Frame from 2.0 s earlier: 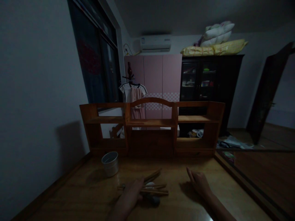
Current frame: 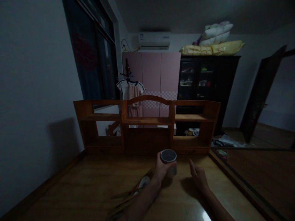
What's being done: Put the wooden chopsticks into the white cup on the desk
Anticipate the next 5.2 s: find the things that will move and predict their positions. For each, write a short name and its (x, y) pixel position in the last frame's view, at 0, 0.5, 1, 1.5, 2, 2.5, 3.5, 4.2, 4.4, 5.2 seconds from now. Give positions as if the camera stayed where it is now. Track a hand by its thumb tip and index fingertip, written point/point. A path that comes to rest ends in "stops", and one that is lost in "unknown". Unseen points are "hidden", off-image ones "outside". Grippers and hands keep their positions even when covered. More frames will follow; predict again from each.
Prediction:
bunch of wooden chopsticks: (127, 203) (127, 203) (127, 203) (143, 190) (141, 192) (142, 193) (142, 193) (142, 192) (142, 192) (139, 183)
left hand: (175, 162)/(164, 151) (182, 169)/(168, 154) (138, 174)/(138, 176) (139, 203)/(141, 188) (130, 205)/(133, 193) (129, 207)/(130, 200) (132, 205)/(133, 201) (134, 205)/(134, 195) (136, 203)/(138, 196) unknown
right hand: (191, 166)/(187, 168) (195, 163)/(192, 173) unknown

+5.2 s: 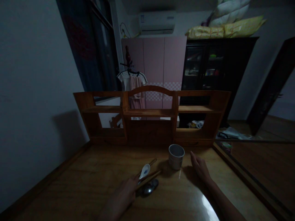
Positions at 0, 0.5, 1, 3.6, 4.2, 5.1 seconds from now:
bunch of wooden chopsticks: (141, 173) (139, 167) (170, 176) (187, 186) (179, 185) (172, 181)
single wooden chopstick: hidden (145, 180) (145, 180) (151, 174) (169, 170) (170, 179)
right hand: (191, 155)/(195, 165) (193, 155)/(195, 165) (170, 168)/(169, 172) (190, 186)/(188, 181) (181, 183)/(180, 182) (171, 184)/(172, 188)

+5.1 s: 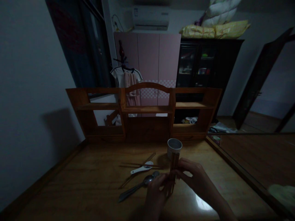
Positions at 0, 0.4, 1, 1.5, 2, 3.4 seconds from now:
bunch of wooden chopsticks: (174, 169) (128, 168) (131, 170) (150, 165) (174, 166) (176, 165)
single wooden chopstick: (172, 168) (176, 155) (151, 171) stops
left hand: (172, 182)/(174, 179) (136, 174)/(134, 171) (136, 176)/(133, 172) (153, 174)/(152, 169) (172, 178)/(174, 170) (173, 181)/(176, 183)
right hand: (174, 171)/(175, 175) (178, 149)/(177, 143) (156, 162)/(157, 165) unknown

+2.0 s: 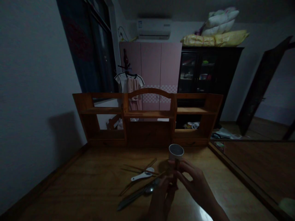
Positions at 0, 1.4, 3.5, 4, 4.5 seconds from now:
bunch of wooden chopsticks: (176, 173) (178, 173) (175, 179) (175, 178) (175, 177)
left hand: (173, 186)/(176, 178) (175, 190)/(178, 192) (176, 193)/(179, 197) stops
right hand: (175, 172)/(174, 174) (178, 165)/(174, 164) unknown

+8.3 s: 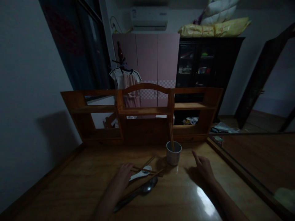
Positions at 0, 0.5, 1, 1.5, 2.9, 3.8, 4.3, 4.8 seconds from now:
pair of wooden chopsticks: (140, 170) (134, 165) (144, 188) (143, 179) hidden (118, 167) (111, 169) (118, 167)
left hand: (131, 171)/(135, 166) (125, 170)/(128, 169) (131, 191)/(134, 189) (132, 186)/(135, 187) unknown

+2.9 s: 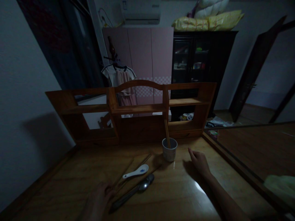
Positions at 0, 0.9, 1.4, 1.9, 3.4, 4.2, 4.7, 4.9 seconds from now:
pair of wooden chopsticks: hidden (114, 167) (106, 170) (113, 167) (114, 164) (141, 167) stops

